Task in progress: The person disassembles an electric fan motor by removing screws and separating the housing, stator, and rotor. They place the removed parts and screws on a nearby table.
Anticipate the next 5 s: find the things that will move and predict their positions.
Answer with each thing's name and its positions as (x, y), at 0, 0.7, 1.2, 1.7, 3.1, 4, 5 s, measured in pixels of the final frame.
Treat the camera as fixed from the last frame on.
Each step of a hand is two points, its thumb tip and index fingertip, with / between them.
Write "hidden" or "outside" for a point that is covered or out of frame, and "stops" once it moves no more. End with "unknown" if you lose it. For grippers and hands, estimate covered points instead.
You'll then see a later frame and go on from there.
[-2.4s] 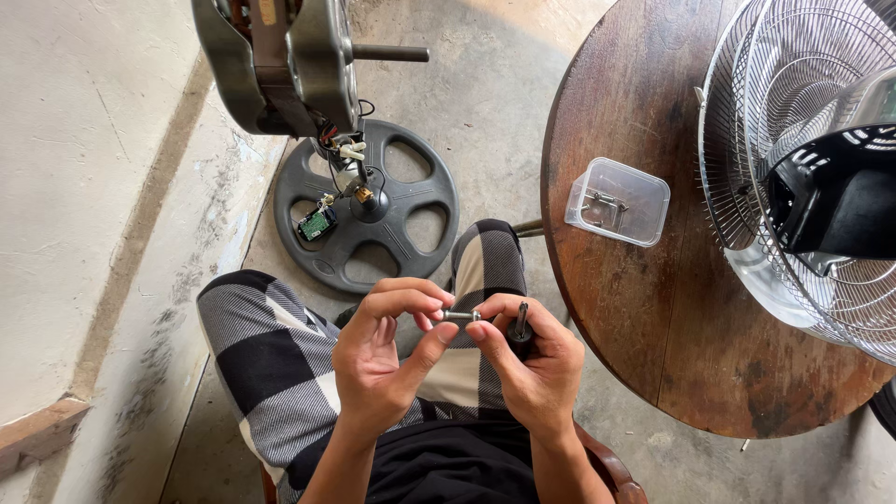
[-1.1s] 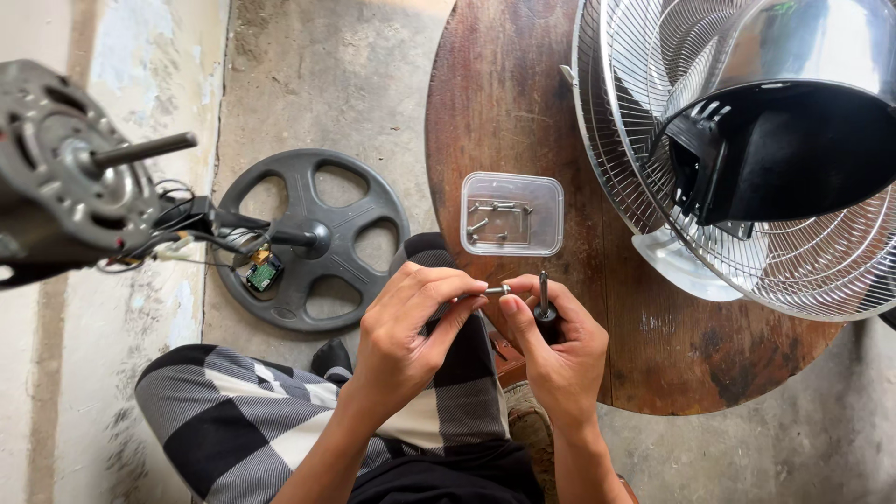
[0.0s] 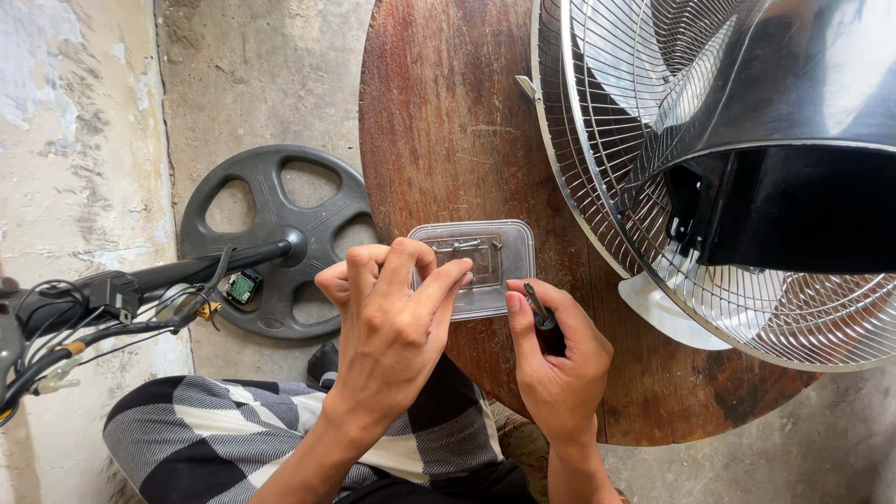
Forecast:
black-handled screwdriver: (543, 318) (520, 344) (395, 440) (167, 484) (57, 425) (109, 406) (121, 385)
left hand: (464, 290)/(467, 263) (409, 324)/(400, 307) (223, 449)/(190, 454) outside outside outside outside
right hand: (513, 296)/(519, 282) (490, 329)/(493, 310) (357, 423)/(362, 406) (116, 485)/(110, 450) outside/(28, 421) (37, 436)/(92, 418) (53, 392)/(21, 350)

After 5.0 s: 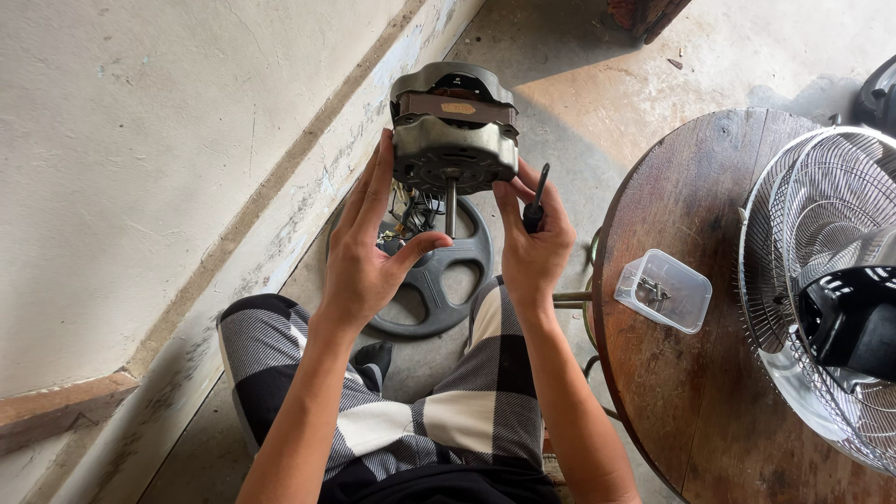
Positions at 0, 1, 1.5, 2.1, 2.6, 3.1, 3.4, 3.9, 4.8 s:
black-handled screwdriver: (535, 207) (534, 206) (535, 205) (524, 195) (517, 194) (520, 193) (519, 193) (519, 195) (521, 236)
perforated metal front motor cover: (454, 155) (453, 155) (454, 157) (449, 160) (449, 162) (448, 159) (449, 165) (450, 167) (448, 207)
rotor with steel shaft: (451, 197) (452, 197) (453, 199) (449, 203) (449, 200) (444, 199) (450, 203) (450, 208) (448, 172)
left hand: (450, 250)/(386, 146) (452, 245)/(386, 145) (453, 247)/(389, 150) (449, 245)/(384, 150) (461, 224)/(436, 233) (452, 229)/(436, 247) (461, 233)/(444, 250) (471, 261)/(440, 245) (468, 274)/(441, 260)
right hand: (500, 190)/(516, 162) (500, 188)/(513, 167) (499, 187)/(514, 163) (496, 190)/(507, 169) (487, 189)/(504, 163) (484, 189)/(503, 167) (488, 191)/(504, 167) (487, 195)/(507, 163) (486, 231)/(507, 202)

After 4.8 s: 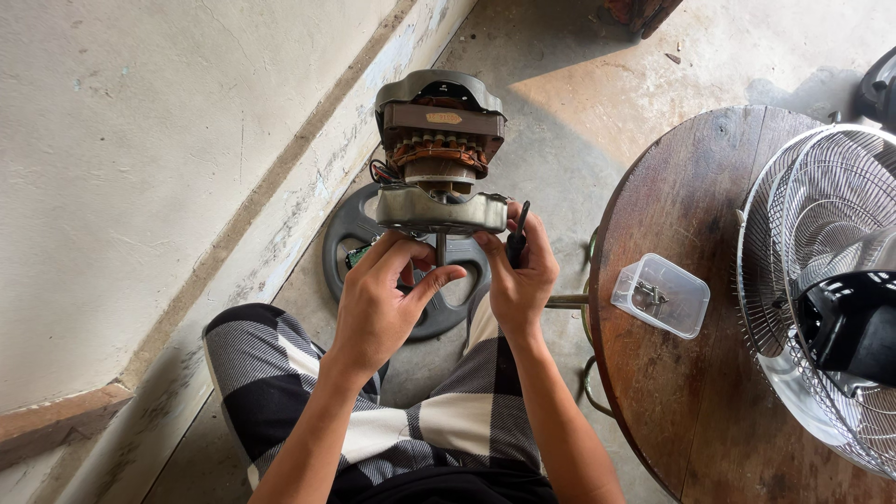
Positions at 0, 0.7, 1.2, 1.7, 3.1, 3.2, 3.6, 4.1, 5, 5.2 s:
black-handled screwdriver: (517, 239) (519, 239) (511, 243) (523, 245) (559, 266) (560, 265) (591, 258) (576, 206) (514, 134) (508, 133)
perforated metal front motor cover: (441, 211) (441, 221) (438, 231) (450, 242) (505, 252) (507, 250) (535, 220) (531, 178) (487, 76) (484, 70)
stator with copper windings: (442, 130) (442, 130) (442, 130) (442, 130) (442, 130) (442, 130) (442, 130) (442, 130) (444, 111) (440, 111)
rotor with steel shaft: (440, 176) (440, 172) (440, 172) (440, 172) (442, 179) (443, 178) (448, 180) (450, 164) (448, 155) (445, 153)
gray metal rear motor housing: (440, 91) (440, 91) (440, 91) (440, 91) (440, 91) (440, 91) (440, 91) (440, 91) (434, 68) (428, 68)
left hand: (462, 280)/(435, 266) (462, 272)/(390, 185) (451, 266)/(428, 207) (384, 290)/(451, 227) (457, 264)/(452, 204) (462, 259)/(456, 201) (469, 268)/(425, 184) (467, 261)/(378, 125) (472, 254)/(397, 100) (475, 248)/(393, 103)
right hand: (481, 234)/(502, 205) (483, 238)/(500, 208) (479, 247)/(496, 215) (494, 253)/(508, 222) (547, 261)/(544, 241) (551, 262)/(544, 246) (582, 244)/(577, 237) (544, 202)/(596, 177) (491, 124)/(495, 87) (485, 125)/(492, 83)

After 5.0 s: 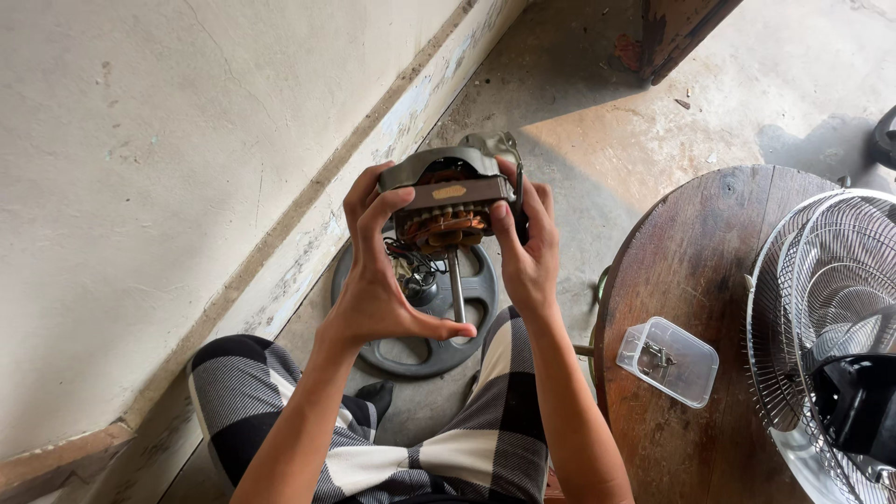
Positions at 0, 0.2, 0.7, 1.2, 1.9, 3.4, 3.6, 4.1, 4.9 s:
black-handled screwdriver: (519, 213) (513, 212) (538, 249) (505, 296) (483, 290) (489, 291) (491, 300) (502, 309) (494, 286)
perforated metal front motor cover: (493, 157) (490, 151) (510, 221) (484, 253) (447, 301) (434, 318) (434, 327) (436, 330) (418, 293)
stator with copper windings: (449, 204) (444, 205) (455, 197) (452, 200) (466, 194) (457, 197) stops
rotor with steel shaft: (452, 248) (450, 246) (462, 239) (459, 239) (469, 233) (464, 241) (465, 247) (467, 254) (464, 238)
left hand: (475, 336)/(402, 194) (478, 330)/(398, 197) (481, 330)/(407, 192) (488, 321)/(407, 193) (461, 175)/(455, 146) (461, 189)/(445, 150) (461, 189)/(444, 150) (458, 187)/(442, 152) (460, 193)/(447, 153)
right hand: (496, 206)/(501, 164) (490, 207)/(498, 161) (520, 229)/(528, 209) (468, 296)/(486, 279) (469, 284)/(487, 296) (470, 277)/(479, 305) (474, 288)/(487, 317) (481, 295)/(485, 323) (478, 270)/(466, 292)

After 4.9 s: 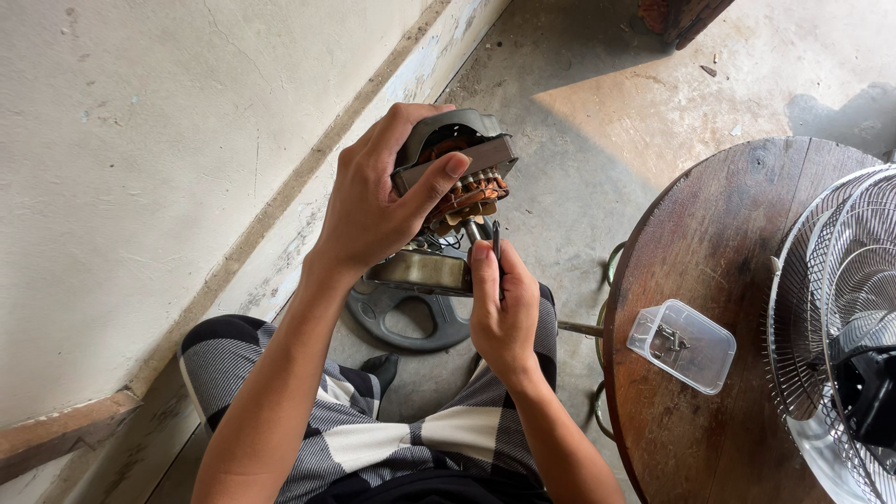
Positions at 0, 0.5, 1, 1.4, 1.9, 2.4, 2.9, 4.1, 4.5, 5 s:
black-handled screwdriver: (498, 266) (497, 248) (481, 262) (479, 267) (499, 265) (509, 258) (525, 243) (532, 228) (514, 234) (494, 228)
perforated metal front motor cover: (419, 272) (416, 283) (425, 271) (421, 274) (425, 291) (439, 289) (469, 286) (472, 291) (453, 281) (429, 265)
stator with copper windings: (458, 174) (464, 177) (457, 179) (445, 200) (465, 210) (473, 208) (485, 201) (476, 208) (466, 204) (442, 187)
rotor with steel shaft: (468, 214) (472, 219) (468, 218) (459, 235) (484, 250) (496, 247) hidden hidden hidden (472, 210)
gray metal rear motor housing: (447, 132) (453, 135) (440, 136) (427, 146) (425, 154) (428, 162) (428, 162) (428, 159) (429, 156) (417, 145)
left hand: (462, 165)/(450, 121) (461, 177)/(452, 125) (447, 202)/(448, 122) (417, 214)/(420, 148) (414, 226)/(416, 152) (423, 227)/(413, 161) (430, 236)/(408, 165) (430, 239)/(412, 160) (393, 225)/(413, 170) (431, 228)/(409, 149)
right hand: (482, 249)/(469, 271) (484, 242)/(465, 271) (466, 248)/(474, 261) (464, 259)/(474, 267) (503, 260)/(477, 260) (511, 249)/(486, 254) (525, 231)/(501, 236) (531, 226)/(508, 238) (512, 218)/(485, 230) (480, 221)/(461, 232)

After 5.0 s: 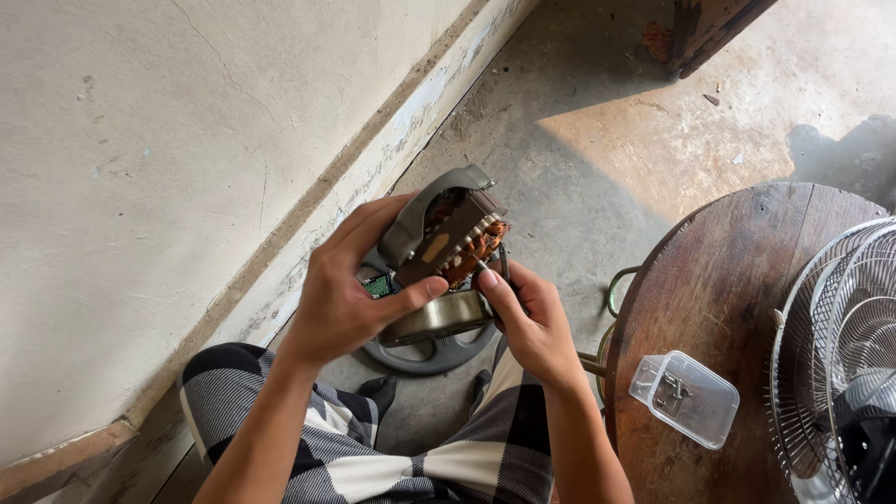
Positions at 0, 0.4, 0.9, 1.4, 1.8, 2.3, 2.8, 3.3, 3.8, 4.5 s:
black-handled screwdriver: (503, 283) (492, 305) (490, 314) (491, 315) (484, 325) (490, 319) (495, 319) (485, 322) (475, 327) (489, 329)
perforated metal front motor cover: (435, 318) (421, 320) (442, 332) (412, 357) (431, 351) (428, 349) (424, 370) (423, 359) (419, 363) (431, 353)
rotor with steel shaft: (480, 263) (472, 272) (466, 272) (460, 276) (462, 280) (465, 277) (464, 282) stops
left hand: (440, 292)/(420, 208) (428, 279)/(417, 206) (434, 270)/(417, 205) (440, 257)/(410, 207) (405, 289)/(399, 199) (410, 295)/(389, 211) (399, 290)/(379, 268) (394, 284)/(380, 260) (395, 281)/(379, 254) (410, 292)/(379, 255)
right hand: (489, 276)/(469, 284) (488, 294)/(462, 273) (482, 308)/(488, 335) (479, 304)/(463, 333) (471, 313)/(475, 319) (473, 305)/(478, 328) (482, 313)/(471, 339) (468, 310)/(473, 340) (461, 318)/(463, 331) (458, 320)/(464, 334)

